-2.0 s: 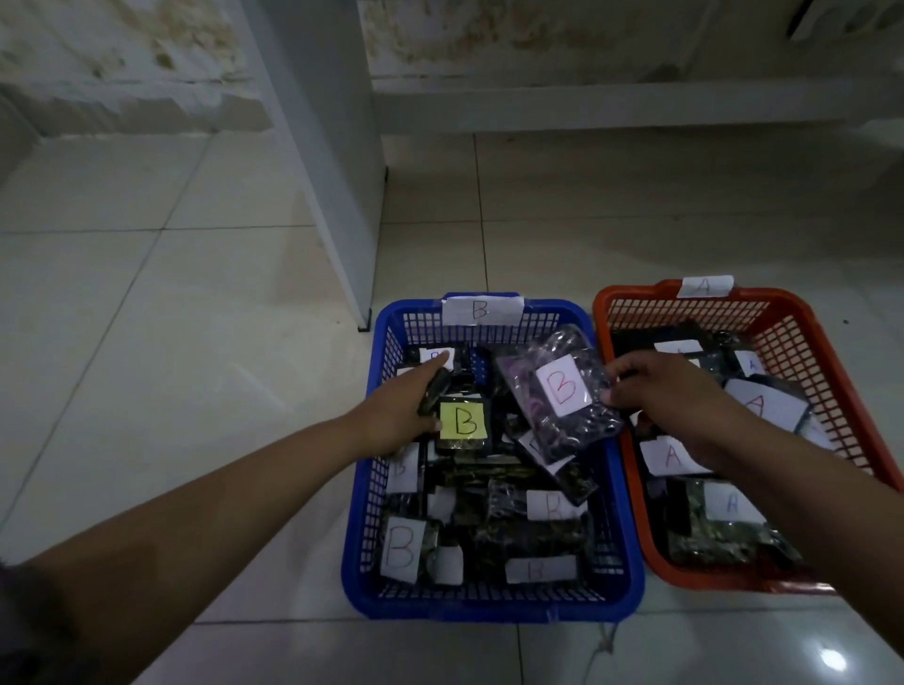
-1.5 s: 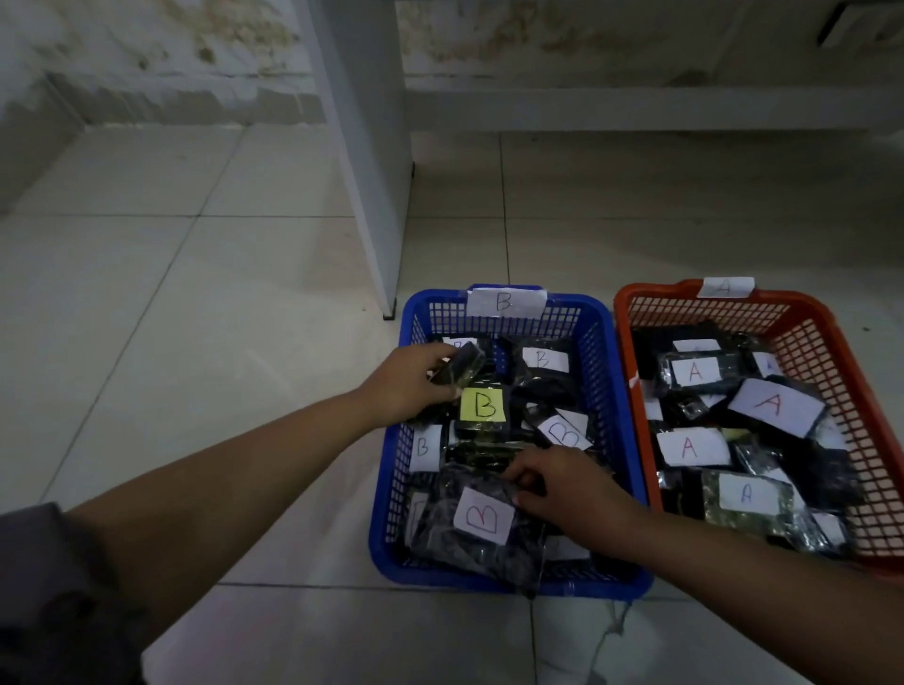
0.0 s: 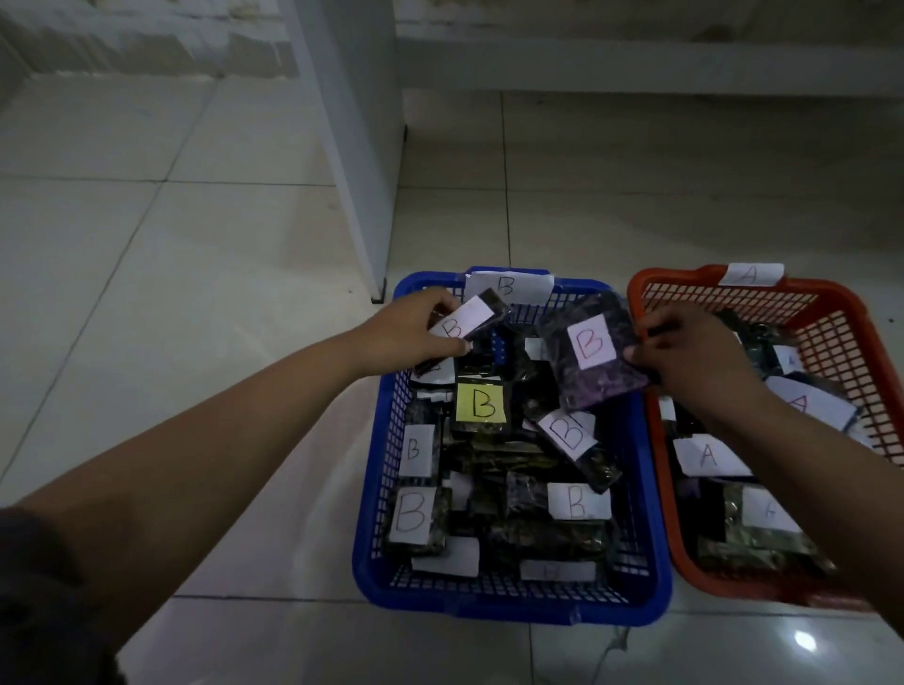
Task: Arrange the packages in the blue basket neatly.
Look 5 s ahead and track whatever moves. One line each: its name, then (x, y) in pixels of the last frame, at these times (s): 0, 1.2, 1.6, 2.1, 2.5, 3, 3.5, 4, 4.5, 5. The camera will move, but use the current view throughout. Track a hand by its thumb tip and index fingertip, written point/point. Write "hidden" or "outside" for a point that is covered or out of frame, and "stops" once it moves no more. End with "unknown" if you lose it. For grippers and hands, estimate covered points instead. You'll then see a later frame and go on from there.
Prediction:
large clear-wrapped dark package, red B: (590, 349) (556, 347) stops
slim dark package, red B: (468, 318) (464, 314) (452, 287) (466, 295) (454, 270) (444, 277) (432, 282) (468, 339) (534, 377) (531, 379)
small package with yellow B label: (480, 405) (480, 405) (480, 405) (480, 405) (475, 406) (481, 396) (503, 322) (497, 316) stops
slim dark package, purple B: (572, 441) (572, 441) (558, 426) (582, 411) (573, 415) (562, 420) (552, 425) stops
left hand: (472, 342)/(467, 305) (460, 344)/(459, 295) (446, 321)/(447, 279) (466, 327)/(467, 280) (453, 297)/(448, 257) (446, 303)/(442, 268) (429, 308)/(428, 268) (467, 361)/(470, 293) (451, 389)/(455, 341) (457, 344)/(461, 299)
right hand: (623, 350)/(631, 331) (561, 399)/(561, 371) (557, 459)/(557, 414) (598, 423)/(576, 379) (462, 439)/(458, 365) (469, 425)/(462, 358) (493, 353)/(487, 290) (480, 374)/(482, 303) (563, 379)/(550, 344) (557, 385)/(557, 357)

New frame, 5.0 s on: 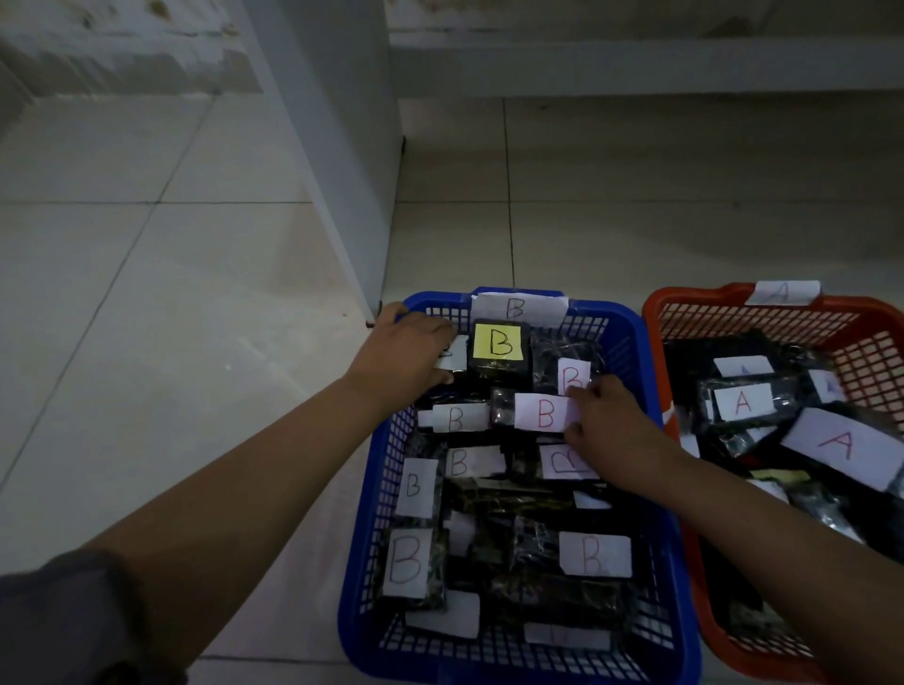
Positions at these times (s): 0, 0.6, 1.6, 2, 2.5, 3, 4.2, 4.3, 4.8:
slim dark package, red B: (537, 411) (472, 413) (480, 410) (480, 405) (452, 403) hidden hidden hidden hidden
slim dark package, purple B: (559, 462) (559, 462) (558, 463) (558, 454) (523, 420) (467, 399) hidden hidden hidden
long black package, thin blue B: (418, 486) (418, 486) (418, 486) (418, 486) (418, 486) (439, 473) (477, 405) (470, 389) (472, 391)
left hand: (456, 374)/(459, 325) (447, 389)/(468, 353) (456, 423)/(448, 400) (457, 420)/(447, 413) (412, 475)/(459, 456) (418, 455)/(436, 436) (451, 424)/(454, 358) (446, 409)/(448, 344) (450, 401)/(453, 346)
right hand: (565, 419)/(565, 387) (502, 411)/(494, 387) (590, 483)/(568, 426) (589, 479)/(579, 419) (551, 452)/(544, 399) (492, 415)/(486, 386) (534, 438)/(531, 401) (523, 418)/(520, 384) (514, 408)/(507, 375)

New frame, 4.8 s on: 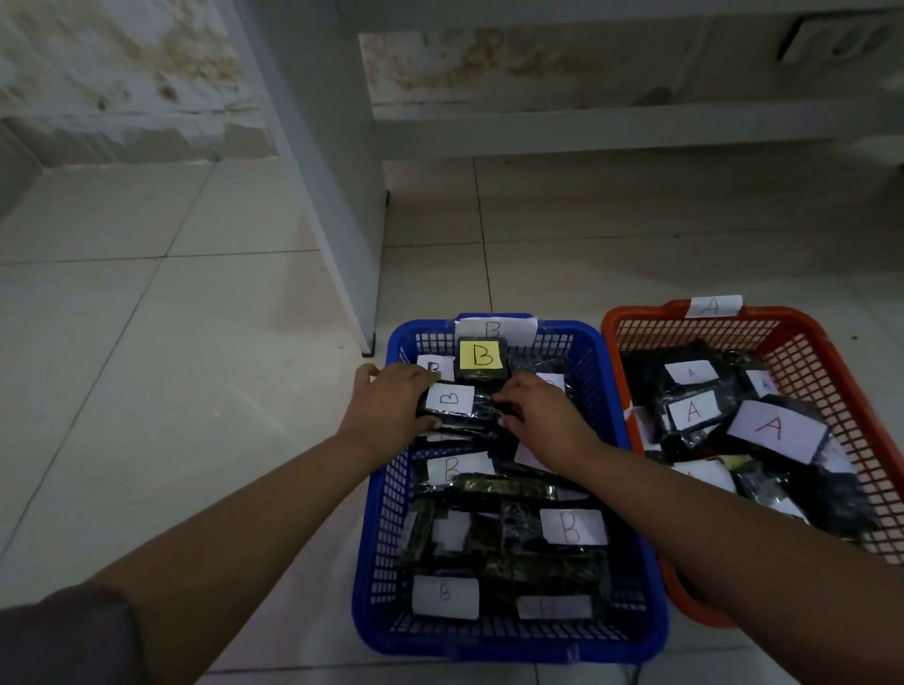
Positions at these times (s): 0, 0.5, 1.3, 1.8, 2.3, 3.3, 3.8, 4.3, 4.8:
small olive package, red B: (415, 531) (415, 531) (431, 510) (459, 437) (480, 414) (522, 387) (568, 394) (477, 348) (430, 350)
olive package, cream label with blue B: (503, 487) (503, 487) (498, 452) (552, 444) (571, 361) (546, 361) stops
left hand: (442, 413)/(442, 365) (468, 471)/(472, 450) (430, 495)/(438, 480) (449, 394)/(461, 395) (469, 390)/(466, 373) (502, 369)/(510, 345) (559, 403)/(547, 377) (472, 400)/(465, 336) (436, 361)/(412, 324)
right hand: (498, 416)/(490, 388) (582, 443)/(567, 423) (515, 463)/(512, 456) (540, 493)/(555, 399) (579, 381)/(567, 326) (565, 364)/(568, 318) (582, 409)/(588, 386) (490, 373)/(505, 355) (462, 380)/(466, 354)

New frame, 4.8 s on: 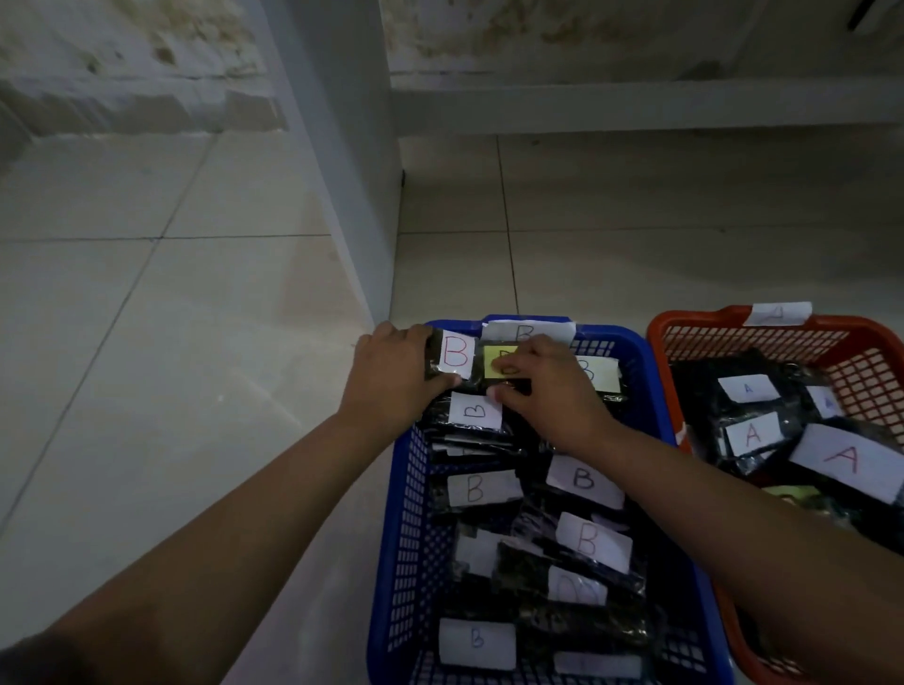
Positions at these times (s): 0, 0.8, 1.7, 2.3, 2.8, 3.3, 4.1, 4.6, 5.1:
black package, dark B: (583, 483) (583, 483) (586, 487) (617, 445) (602, 448) (622, 468) stops
shiny black package, red B: (583, 541) (583, 541) (578, 540) (568, 521) (507, 505) (496, 513) (506, 543) (613, 514) (588, 529)
flat black package, faint purple B: hidden hidden hidden (609, 510) (609, 510) (599, 511) (583, 510) (641, 433) (624, 425)
dark package, orange-red B: (483, 490) (483, 490) (483, 490) (483, 490) (483, 490) (483, 490) (483, 490) (494, 489) (505, 488)
left hand: (461, 369)/(434, 325) (476, 431)/(483, 389) (549, 540)/(555, 510) (534, 526)/(546, 468) (470, 498)/(481, 440) (446, 498)/(466, 452) (457, 521)/(466, 473) (562, 505)/(555, 451) (516, 506)/(516, 471)
right hand: (490, 392)/(494, 361) (530, 397)/(525, 358) (589, 507)/(603, 446) (622, 452)/(615, 390) (613, 466)/(610, 400) (578, 534)/(586, 461) (581, 544)/(581, 469) (664, 468)/(668, 430) (601, 479)/(609, 433)

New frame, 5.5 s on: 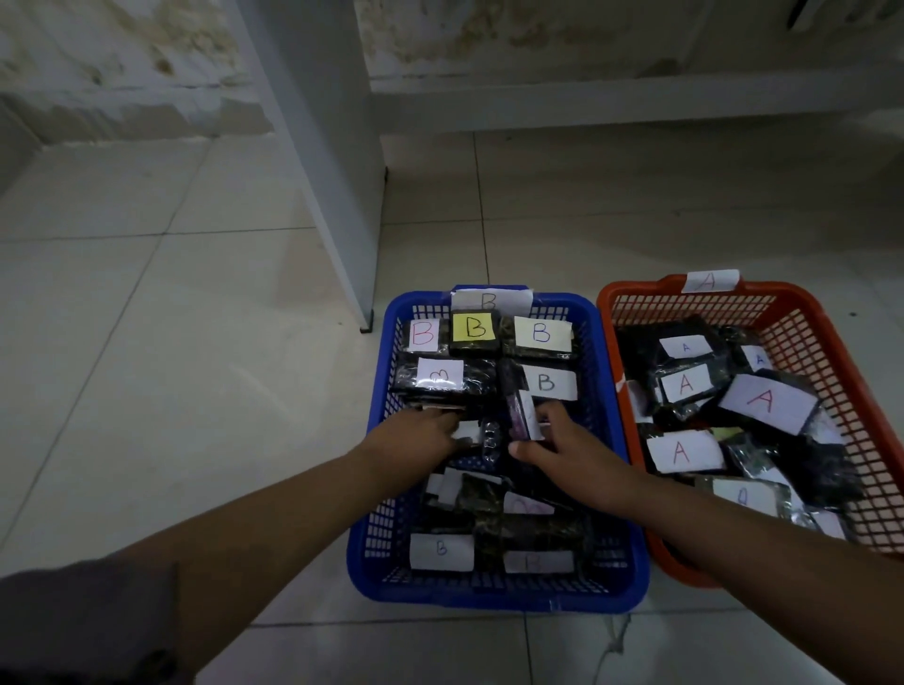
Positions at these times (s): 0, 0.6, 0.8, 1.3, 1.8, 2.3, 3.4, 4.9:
flat black package, faint purple B: (521, 404) (556, 395) (541, 401) (543, 406) (538, 411) (574, 373) (574, 384) (546, 357)
dark package, orange-red B: (465, 434) (463, 434) (463, 435) (461, 435) (448, 444) (454, 438) (538, 451) hidden
wide camouflage package, red B: (531, 528) (531, 528) (531, 528) (531, 528) (531, 528) (531, 528) (531, 528) (523, 439)
left hand: (408, 469)/(456, 445) (440, 453)/(484, 428) (447, 450)/(492, 423) (427, 449)/(453, 407) (431, 461)/(445, 417) (429, 450)/(449, 417) (516, 510)/(507, 467) (431, 455)/(455, 393)
right hand: (506, 442)/(519, 419) (534, 415)/(551, 419) (519, 428)/(538, 427) (520, 439)/(544, 416) (515, 442)/(539, 425) (548, 405)/(576, 388) (563, 430)/(583, 397) (548, 434)/(543, 360)

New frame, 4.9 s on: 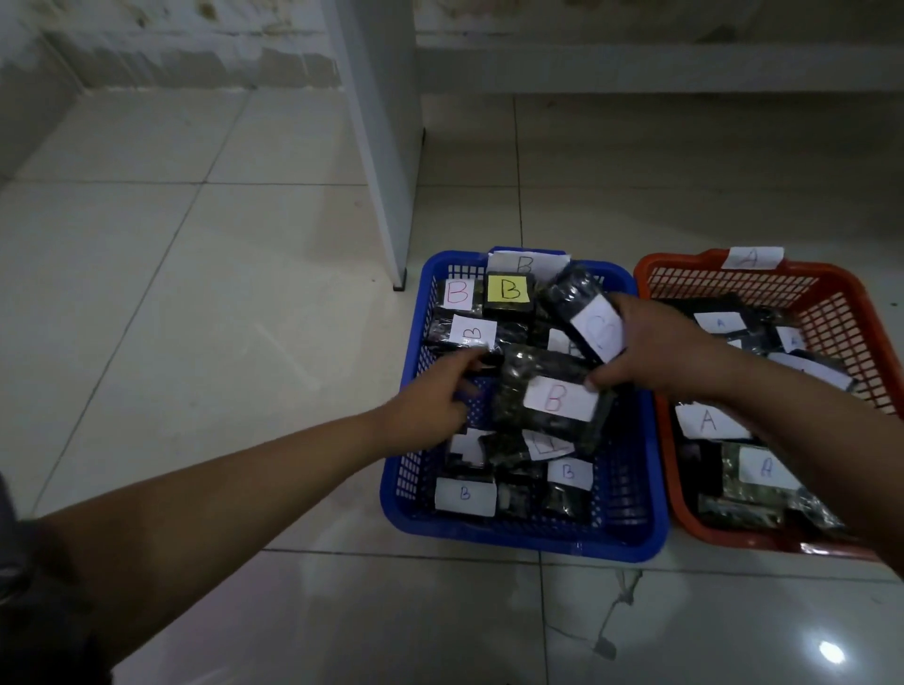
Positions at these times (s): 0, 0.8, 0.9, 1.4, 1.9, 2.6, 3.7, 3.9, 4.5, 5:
flat black package, faint purple B: (586, 316) (509, 462) (507, 471) (533, 482) (530, 483) (549, 388) (543, 397) (534, 396) (531, 409) (550, 432)
wide camouflage package, red B: (554, 397) (471, 385) (471, 384) (476, 392) (485, 399) (474, 397) stops
dark package, grey-blue B: (472, 448) (472, 448) (472, 448) (472, 448) (472, 448) (472, 448) (486, 453) (500, 459) (494, 455) (487, 449)
left hand: (463, 407)/(489, 350) (471, 406)/(469, 342) (469, 403)/(469, 339) (468, 407)/(471, 350) (448, 405)/(460, 379) (455, 364)/(487, 331) (475, 440)/(472, 444) (491, 451)/(495, 454) (463, 437)/(439, 450) (462, 443)/(465, 412)
right hand: (582, 391)/(580, 321) (527, 499)/(500, 428) (528, 509)/(493, 433) (553, 525)/(507, 438) (544, 526)/(507, 436) (551, 438)/(544, 379) (539, 444)/(524, 383) (531, 442)/(521, 401) (527, 447)/(510, 419) (542, 483)/(540, 426)

